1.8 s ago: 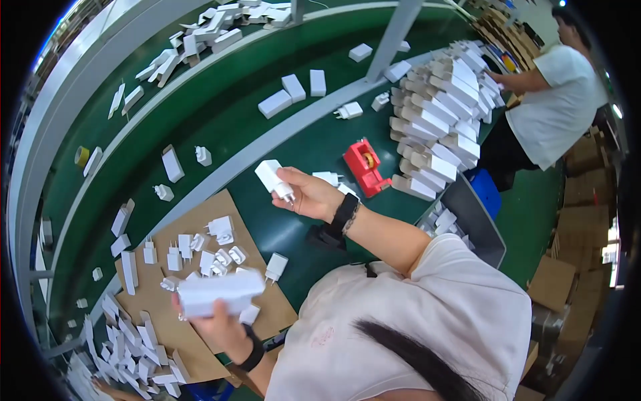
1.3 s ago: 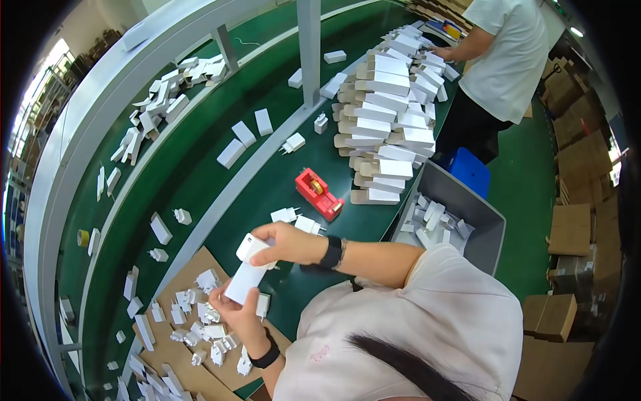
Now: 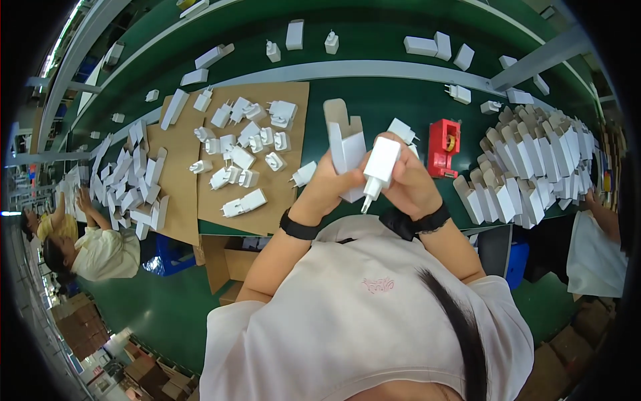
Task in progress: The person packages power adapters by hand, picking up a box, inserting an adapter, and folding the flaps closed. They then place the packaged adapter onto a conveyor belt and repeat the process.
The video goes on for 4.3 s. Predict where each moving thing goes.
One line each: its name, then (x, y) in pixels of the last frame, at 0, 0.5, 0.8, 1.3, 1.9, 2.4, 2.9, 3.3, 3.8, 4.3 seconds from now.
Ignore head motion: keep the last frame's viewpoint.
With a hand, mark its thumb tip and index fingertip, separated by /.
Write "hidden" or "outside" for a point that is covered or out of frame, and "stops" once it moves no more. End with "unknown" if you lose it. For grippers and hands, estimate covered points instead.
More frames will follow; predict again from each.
white paper box: (347, 148) (349, 154) (369, 142) (383, 147) (343, 174) (374, 147) (423, 27) stops
white power adapter: (381, 166) (382, 122) hidden hidden hidden hidden hidden hidden hidden hidden
white power adapter: (332, 42) (332, 42) (332, 42) (332, 42) (332, 42) (332, 42) (332, 42) (365, 31) (395, 10) (459, 48)
white paper box: (294, 35) (294, 35) (294, 35) (294, 35) (294, 35) (294, 35) (294, 35) (294, 35) (294, 35) (379, 14)
left hand: (352, 162)/(355, 138) (364, 171)/(347, 141) (373, 175)/(349, 136) (356, 165)/(332, 142) (353, 190)/(320, 153) (356, 173)/(318, 129) (223, 179)/(215, 175) (249, 148)/(241, 139) (356, 41)/(346, 33) (386, 27)/(366, 15)
right hand: (407, 156)/(380, 135) (386, 139)/(391, 109) (389, 145)/(382, 130) (364, 137)/(358, 131) (352, 161)/(337, 147) (373, 136)/(364, 119) (409, 39)/(410, 29) (380, 36)/(382, 20) (403, 28)/(410, 24) (462, 65)/(464, 58)

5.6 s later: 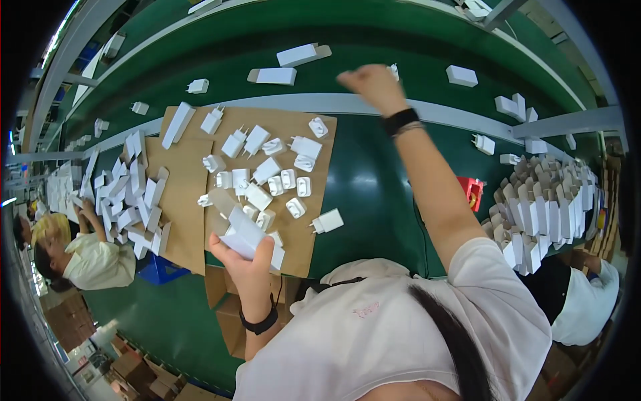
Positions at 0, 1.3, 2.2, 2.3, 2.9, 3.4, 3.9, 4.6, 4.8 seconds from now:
white power adapter: (393, 73) hidden (334, 122) stops
white paper box: (246, 235) (342, 212) (373, 208) (373, 204) (443, 87) stops
white paper box: (298, 55) (298, 55) (298, 55) (298, 55) (348, 55) (370, 140) (382, 223) (383, 234) (385, 226)
left hand: (267, 235)/(222, 224) (371, 225)/(321, 199) (386, 221)/(364, 192) (387, 217)/(365, 187) (337, 176)/(315, 150) (386, 168)/(354, 119) (403, 217)/(372, 176) (386, 227)/(358, 193) (386, 221)/(360, 188)
right hand: (348, 81)/(362, 81) (353, 225)/(340, 205) (387, 219)/(379, 199) (388, 214)/(378, 193) (377, 61)/(368, 34) (393, 146)/(371, 141) (395, 197)/(390, 191) (396, 197)/(381, 184) (397, 204)/(382, 190)

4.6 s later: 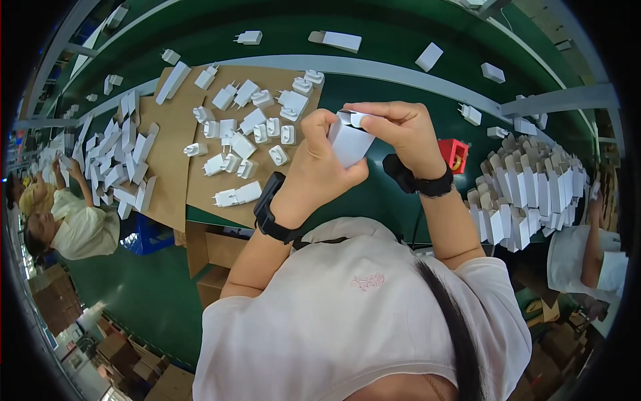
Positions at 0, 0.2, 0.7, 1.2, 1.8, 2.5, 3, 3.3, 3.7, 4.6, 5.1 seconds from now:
white paper box: (350, 139) (351, 136) (358, 131) (355, 124) (471, 73) stops
white paper box: (340, 41) (340, 41) (340, 41) (340, 41) (357, 38) (322, 140) (253, 181) (280, 139) (334, 147) (338, 149) (348, 161)
white power adapter: (249, 38) (249, 38) (249, 38) (249, 38) (249, 38) (249, 38) (298, 32) (278, 31) (339, 114) (345, 154) (372, 202)
left hand: (360, 158)/(330, 118) (360, 154)/(332, 115) (363, 145)/(340, 105) (370, 140)/(333, 91) (333, 127)/(309, 106) (349, 158)/(294, 110) (280, 186)/(254, 169) (292, 147)/(266, 137) (340, 163)/(311, 139) (356, 181)/(319, 137) (374, 191)/(354, 150)
right hand: (366, 121)/(352, 109) (368, 128)/(353, 116) (377, 121)/(359, 105) (373, 112)/(365, 94) (368, 57)/(371, 42) (345, 141)/(341, 103) (303, 41)/(307, 21) (310, 44)/(298, 21) (377, 119)/(343, 102) (379, 151)/(366, 136) (374, 182)/(370, 152)

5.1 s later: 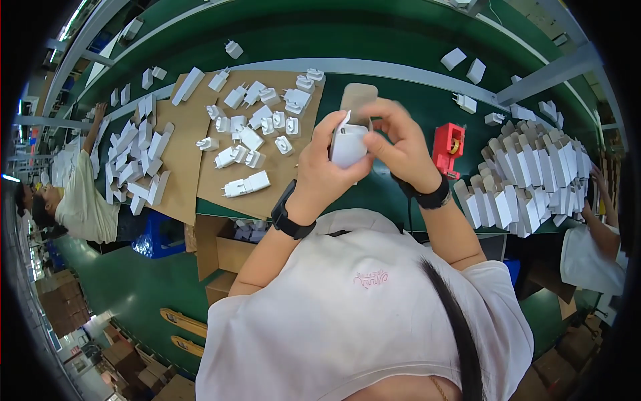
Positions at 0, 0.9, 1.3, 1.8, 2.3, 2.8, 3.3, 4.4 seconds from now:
white paper box: (348, 146) (354, 149) (353, 149) (407, 50) stops
white paper box: (187, 85) (187, 85) (187, 85) (187, 85) (186, 80) (189, 119) (298, 147) (352, 150)
white power adapter: (233, 49) (233, 49) (233, 49) (233, 49) (233, 49) (280, 30) (384, 110) (359, 117)
left hand: (368, 159)/(344, 117) (365, 166)/(332, 121) (363, 154)/(336, 113) (192, 140)/(181, 135) (191, 81)/(183, 71) (181, 139)/(169, 128) (316, 162)/(275, 144) (359, 165)/(333, 141)
right hand: (364, 142)/(359, 117) (372, 131)/(357, 118) (364, 141)/(353, 124) (399, 33)/(404, 28) (281, 48)/(277, 26) (281, 46)/(274, 31) (383, 130)/(382, 95) (358, 114)/(368, 106)

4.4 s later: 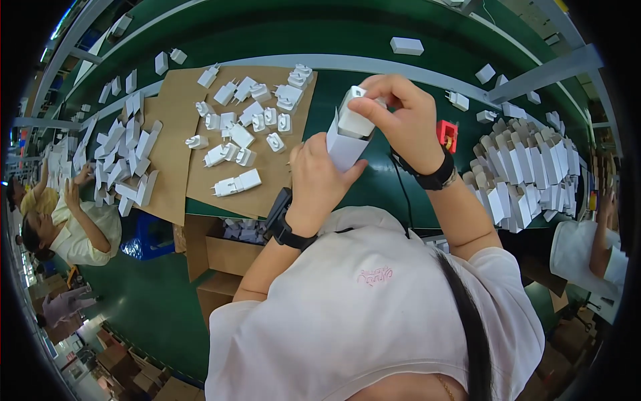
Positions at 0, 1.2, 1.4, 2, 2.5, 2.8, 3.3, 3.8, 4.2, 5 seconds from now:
white power adapter: (303, 71) (303, 71) (303, 71) (303, 71) (303, 71) (303, 74) (361, 69) (415, 115) (398, 129) hidden
white paper box: (346, 145) (334, 149) (337, 149) (336, 149) (381, 35) (394, 38) stops
white paper box: hidden hidden hidden hidden (151, 144) (149, 127) (269, 120) (363, 157) (366, 154) (345, 140)
left hand: (354, 160)/(328, 137) (344, 161)/(313, 127) (343, 160)/(318, 125) (332, 158)/(293, 117) (146, 146)/(141, 139) (152, 129)/(140, 124) (284, 132)/(264, 112) (383, 181)/(354, 137) (377, 167)/(361, 130) (371, 157)/(344, 119)
right hand: (356, 109)/(366, 100) (343, 130)/(332, 117) (347, 128)/(337, 116) (341, 128)/(333, 113) (357, 46)/(361, 32) (317, 81)/(294, 63) (373, 70)/(367, 65) (414, 130)/(429, 100) (395, 145)/(405, 122) (377, 146)/(380, 134)

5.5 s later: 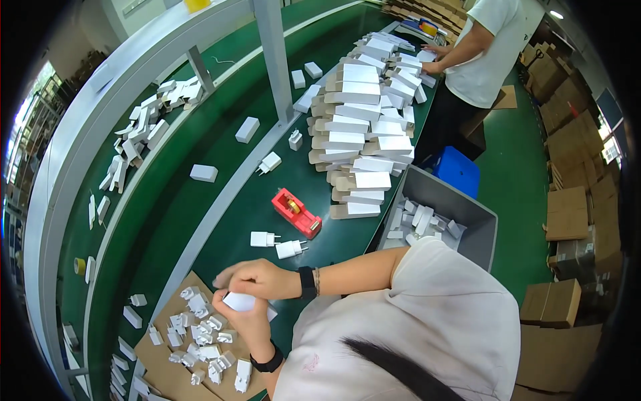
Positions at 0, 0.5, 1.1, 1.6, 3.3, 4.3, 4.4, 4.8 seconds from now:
white paper box: (238, 300) (258, 286) (258, 292) (253, 292) (148, 278) stops
white power adapter: (138, 300) (138, 300) (138, 300) (138, 300) (174, 241) (230, 298) (228, 288) (233, 274)
white paper box: hidden hidden hidden hidden outside (202, 361) (208, 356) (230, 332)
left hand: (261, 291)/(224, 287) (265, 296)/(227, 295) (263, 301)/(226, 298) (258, 297)/(220, 295) outside (199, 364)/(194, 347) (213, 354)/(199, 343) (245, 331)/(224, 325)
right hand: (236, 290)/(230, 288) (244, 283)/(231, 282) (243, 290)/(233, 292) (240, 295)/(227, 294) (155, 252)/(154, 249) (195, 342)/(182, 328) (195, 338)/(182, 317) (216, 324)/(193, 308)

